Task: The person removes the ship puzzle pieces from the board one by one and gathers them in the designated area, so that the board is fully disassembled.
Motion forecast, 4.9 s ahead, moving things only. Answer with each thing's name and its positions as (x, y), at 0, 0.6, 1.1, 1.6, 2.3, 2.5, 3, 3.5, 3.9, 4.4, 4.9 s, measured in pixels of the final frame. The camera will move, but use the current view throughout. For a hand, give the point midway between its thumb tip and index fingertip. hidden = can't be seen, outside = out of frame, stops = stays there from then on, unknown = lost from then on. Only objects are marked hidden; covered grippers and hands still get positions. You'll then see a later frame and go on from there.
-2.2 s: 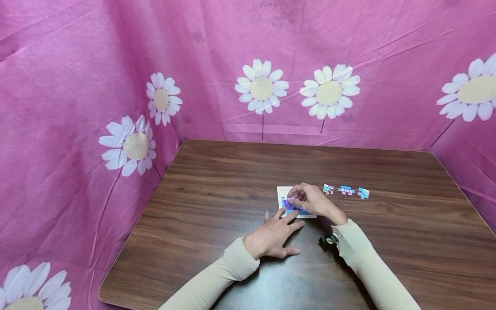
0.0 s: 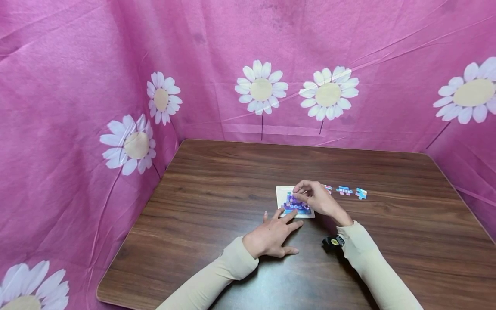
blue and purple puzzle piece: (293, 197) (307, 196) (317, 197) (325, 198) (328, 201) stops
right hand: (300, 196) (315, 195) (325, 195) (334, 197) (338, 201) (337, 202) (335, 203) (336, 202) (337, 198) (328, 190) (318, 190)

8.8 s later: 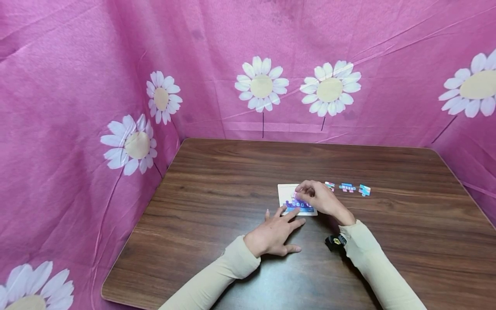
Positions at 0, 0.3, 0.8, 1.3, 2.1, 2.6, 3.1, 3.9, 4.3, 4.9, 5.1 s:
pink and purple cross-shaped puzzle piece: (298, 197) (298, 197) (298, 197) (298, 197) (306, 195) (316, 195) (326, 195) (344, 199) (348, 200) stops
right hand: (303, 196) (303, 195) (304, 195) (303, 195) (312, 193) (323, 192) (333, 191) (353, 195) (356, 197) stops

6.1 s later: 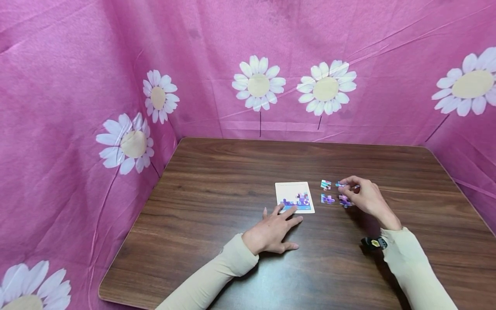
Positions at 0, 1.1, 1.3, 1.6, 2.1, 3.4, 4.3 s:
right hand: (347, 188) (322, 186) (318, 188) (312, 192) (311, 194) stops

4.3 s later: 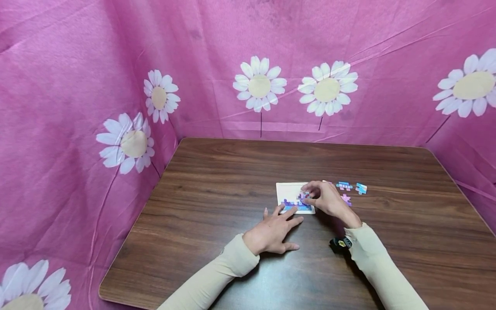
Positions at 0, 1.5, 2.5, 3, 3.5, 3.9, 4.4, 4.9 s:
purple and white puzzle piece: (305, 196) (318, 192) (339, 195) (355, 198) (361, 200) (362, 202) stops
right hand: (309, 197) (322, 191) (345, 193) (360, 194) (368, 198) (370, 201) stops

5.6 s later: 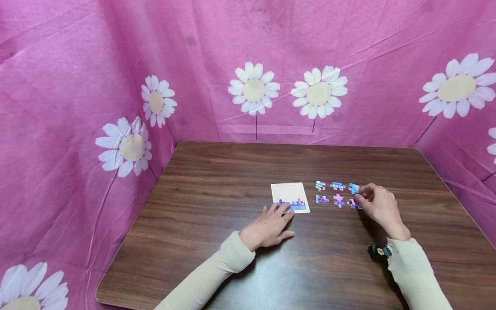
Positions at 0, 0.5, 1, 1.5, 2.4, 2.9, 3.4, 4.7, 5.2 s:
right hand: (365, 196) (350, 187) (327, 187) (306, 191) (291, 198) stops

